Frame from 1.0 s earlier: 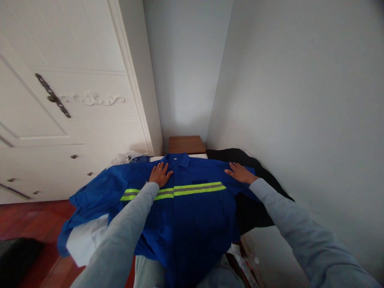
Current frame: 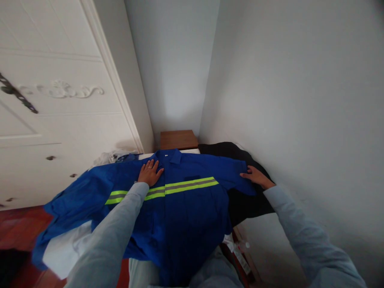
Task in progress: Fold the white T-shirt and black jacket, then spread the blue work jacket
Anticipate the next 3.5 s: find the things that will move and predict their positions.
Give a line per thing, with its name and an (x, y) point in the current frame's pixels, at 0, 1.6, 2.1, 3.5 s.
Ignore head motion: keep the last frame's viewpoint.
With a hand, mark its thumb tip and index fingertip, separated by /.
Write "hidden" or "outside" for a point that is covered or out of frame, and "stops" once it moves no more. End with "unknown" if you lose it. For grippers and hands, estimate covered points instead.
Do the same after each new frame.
right hand: (239, 173)/(243, 166) (235, 155)/(237, 155) (237, 155)/(239, 151) (185, 170)/(184, 162)

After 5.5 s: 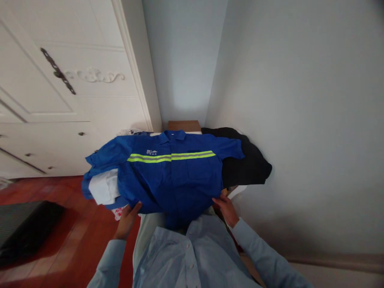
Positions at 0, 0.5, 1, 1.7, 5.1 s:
blue work jacket with reflective stripe: (174, 174) (175, 181) (174, 183) (176, 185) hidden
left hand: (142, 202)/(141, 202) (129, 205)/(127, 208) (134, 218)/(138, 223) (136, 223)/(131, 226) (164, 146)/(159, 141)

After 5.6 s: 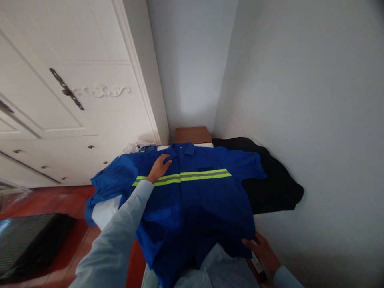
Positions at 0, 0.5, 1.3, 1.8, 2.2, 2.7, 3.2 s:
left hand: (172, 160)/(170, 157) (126, 221)/(131, 218) (142, 242)/(144, 239) (133, 256)/(138, 256) (121, 267)/(126, 263) outside/(128, 277) (145, 286)/(148, 278)
right hand: (244, 237)/(242, 229) (247, 246)/(247, 245) (168, 165)/(172, 158) (170, 161)/(173, 154) (170, 161)/(174, 154) (170, 161)/(173, 154) (167, 166)/(169, 158)

